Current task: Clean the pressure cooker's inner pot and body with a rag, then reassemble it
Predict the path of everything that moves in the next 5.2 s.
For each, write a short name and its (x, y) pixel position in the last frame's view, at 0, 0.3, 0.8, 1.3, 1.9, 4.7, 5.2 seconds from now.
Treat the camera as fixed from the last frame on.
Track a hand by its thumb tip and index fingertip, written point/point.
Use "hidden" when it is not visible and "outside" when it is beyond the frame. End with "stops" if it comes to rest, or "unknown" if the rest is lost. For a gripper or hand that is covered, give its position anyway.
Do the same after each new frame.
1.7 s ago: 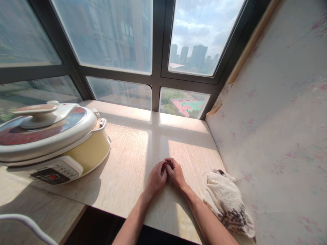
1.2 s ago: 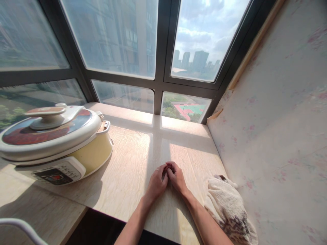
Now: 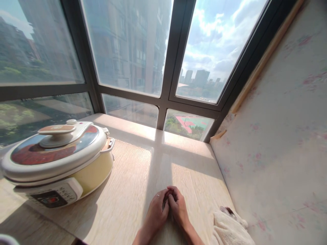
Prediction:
yellow and white pressure cooker body: (65, 180) (65, 180) (65, 180) (65, 180) (65, 180) (122, 206) (141, 214)
white and maroon cooker lid: (55, 147) (55, 147) (55, 147) (55, 147) (55, 147) (129, 161) (149, 165)
left hand: (167, 201)/(171, 191) (167, 201)/(170, 191) (167, 203)/(171, 192) (168, 206)/(172, 195) (162, 207)/(168, 203) unknown
right hand: (169, 194)/(166, 189) (169, 195)/(166, 189) (169, 195)/(167, 190) (169, 196)/(169, 190) (168, 196)/(170, 190) (163, 170)/(156, 159) (190, 182)/(180, 166)

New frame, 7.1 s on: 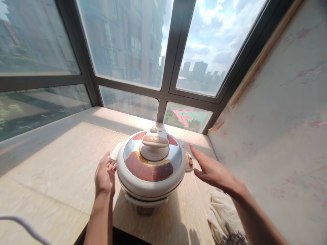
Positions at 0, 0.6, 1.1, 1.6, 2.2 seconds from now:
left hand: (110, 156)/(111, 152) (120, 147)/(124, 143) unknown
right hand: (197, 168)/(188, 143) (139, 144)/(145, 139) (140, 142)/(148, 139) (142, 141)/(149, 139) (141, 141)/(150, 138)

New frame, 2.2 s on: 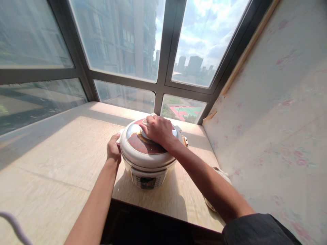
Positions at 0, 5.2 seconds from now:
white and maroon cooker lid: (150, 140) (190, 140)
right hand: (141, 125)/(149, 123) (185, 132)/(189, 130)

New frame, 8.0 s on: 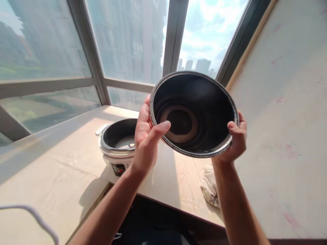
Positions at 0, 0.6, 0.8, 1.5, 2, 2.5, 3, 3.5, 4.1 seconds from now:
black inner pot: (193, 114) (183, 168) (182, 171) (182, 173) (180, 172) (180, 170) (185, 170) (189, 168) (187, 168)
cream patterned rag: (209, 186) (209, 186) (209, 186) (209, 186) (209, 186) (219, 191) (230, 175) (176, 169) (191, 185)
left hand: (172, 120)/(160, 94) (170, 162)/(168, 151) (169, 163)/(167, 152) (167, 164)/(165, 155) (168, 172)/(164, 157) (169, 170)/(168, 159) (169, 170)/(167, 157) (157, 165)/(167, 157) (165, 166)/(163, 158)
right hand: (230, 124)/(235, 111) (211, 170)/(214, 163) (208, 172)/(212, 165) (206, 173)/(209, 165) (222, 172)/(227, 164) (205, 182)/(209, 172) (234, 169)/(235, 167) (172, 163)/(171, 161) (188, 185)/(182, 182)

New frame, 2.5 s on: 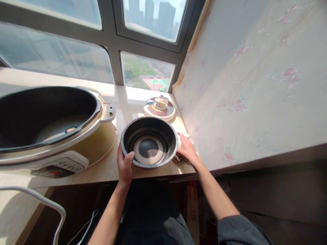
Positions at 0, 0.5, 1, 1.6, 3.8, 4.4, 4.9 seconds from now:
cream patterned rag: (183, 151) (176, 150) (116, 160) (132, 174) hidden hidden (139, 154)
left hand: (133, 150)/(130, 138) (133, 150)/(129, 136) (114, 151)/(130, 136) (127, 147)/(125, 137) stops
right hand: (172, 146)/(175, 138) (195, 131)/(196, 129) (134, 142)/(134, 139) (156, 159)/(149, 157) unknown

